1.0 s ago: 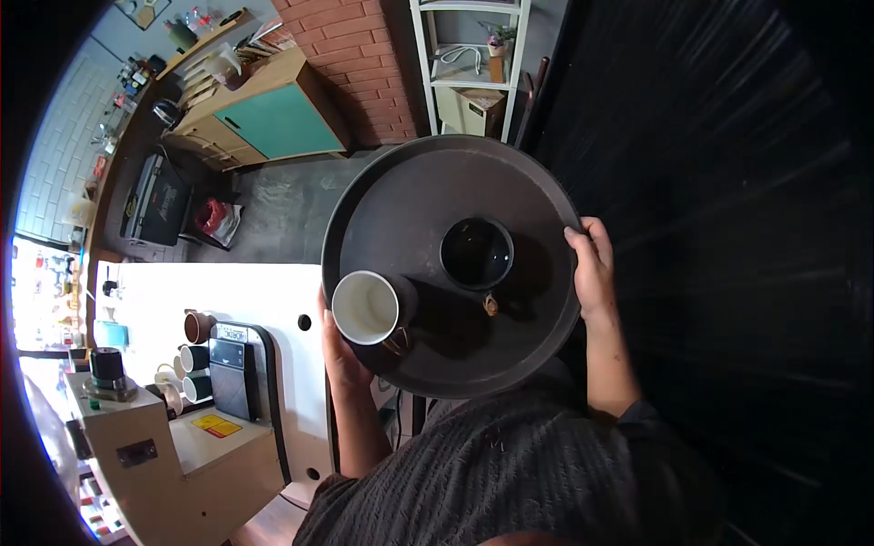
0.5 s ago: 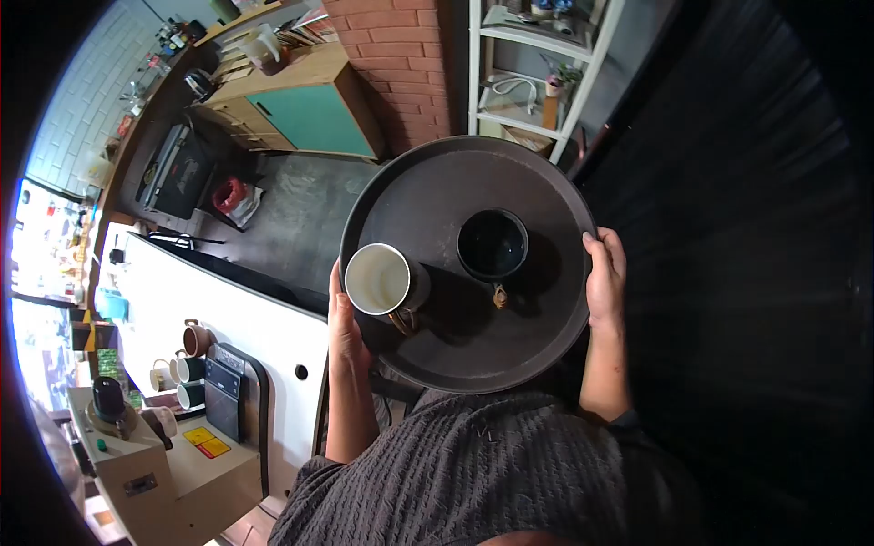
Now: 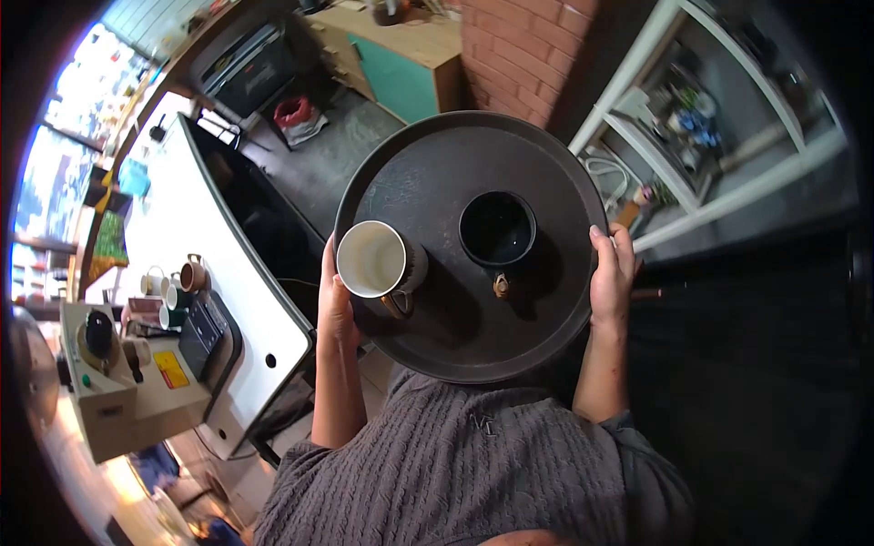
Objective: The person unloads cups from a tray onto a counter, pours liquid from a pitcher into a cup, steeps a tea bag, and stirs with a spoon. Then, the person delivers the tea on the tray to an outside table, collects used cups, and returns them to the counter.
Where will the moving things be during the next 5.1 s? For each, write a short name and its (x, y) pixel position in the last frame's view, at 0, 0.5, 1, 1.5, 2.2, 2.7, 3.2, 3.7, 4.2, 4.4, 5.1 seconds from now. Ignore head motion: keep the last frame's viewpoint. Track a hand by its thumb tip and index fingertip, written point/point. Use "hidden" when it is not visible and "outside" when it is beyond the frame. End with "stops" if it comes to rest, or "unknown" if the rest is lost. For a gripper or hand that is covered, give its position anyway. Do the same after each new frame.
round dark brown tray: (471, 247) (336, 143) (245, 131) (199, 131) (184, 180) (177, 197) (171, 203) stops
white mug with gold handle: (378, 259) (268, 161) (199, 152) (174, 145) (169, 194) (165, 210) (160, 212) (153, 207) (152, 200) (158, 197) (197, 240)
black cup with wooden handle: (497, 229) (341, 114) (242, 106) (195, 116) (175, 169) (167, 191) (161, 197) (150, 193) (150, 192) (149, 195) (164, 238)
left hand: (330, 276)/(342, 239) (245, 176)/(255, 172) (192, 172)/(194, 179) (172, 173)/(174, 182) (177, 218)/(175, 226) (179, 235)/(178, 242) (172, 230)/(169, 240) (156, 194)/(167, 195) (157, 195)/(165, 185) (164, 191)/(172, 182) (205, 229)/(215, 217)
right hand: (599, 228)/(594, 227) (420, 88)/(422, 91) (280, 67)/(283, 69) (206, 81)/(208, 85) (174, 142)/(177, 144) (161, 165)/(161, 166) (157, 177)/(157, 177) (153, 179)/(150, 182) (156, 183)/(164, 184) (155, 188)/(163, 186) (169, 228)/(177, 222)

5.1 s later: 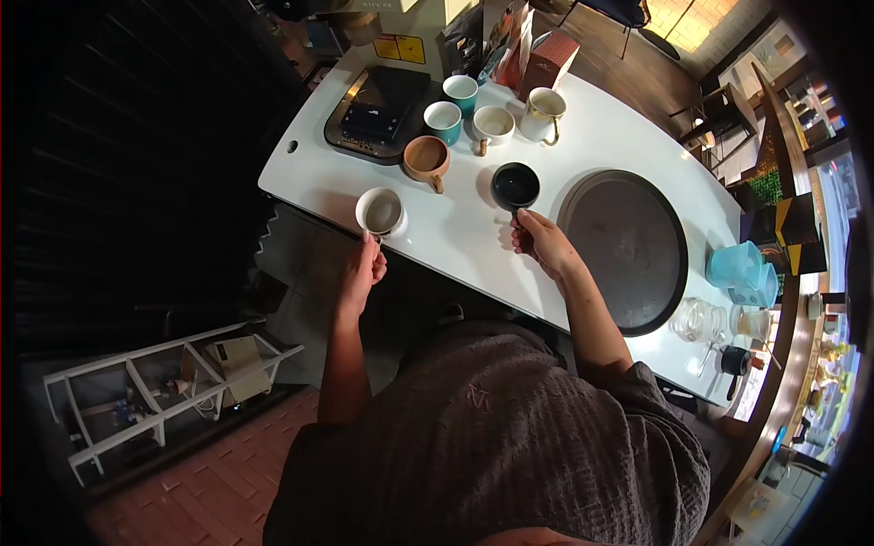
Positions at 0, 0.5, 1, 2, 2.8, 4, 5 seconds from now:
round dark brown tray: (624, 251) (624, 251) (624, 251) (624, 251) (624, 251) (474, 381) (350, 520)
white mug with gold handle: (381, 213) (373, 192) (375, 179) (379, 166) (398, 162) hidden hidden
black cup with wooden handle: (515, 187) (480, 178) (475, 173) (472, 169) (468, 169) (468, 169) hidden
left hand: (368, 234)/(375, 257) (357, 210)/(363, 234) (356, 195)/(364, 221) (364, 182)/(372, 206) (442, 187)/(445, 214) (425, 465)/(399, 452) outside
right hand: (522, 209)/(512, 226) (487, 200)/(476, 216) (479, 195)/(467, 213) (473, 189)/(463, 209) (639, 230)/(630, 235) (580, 373)/(601, 342) (316, 504)/(305, 495)

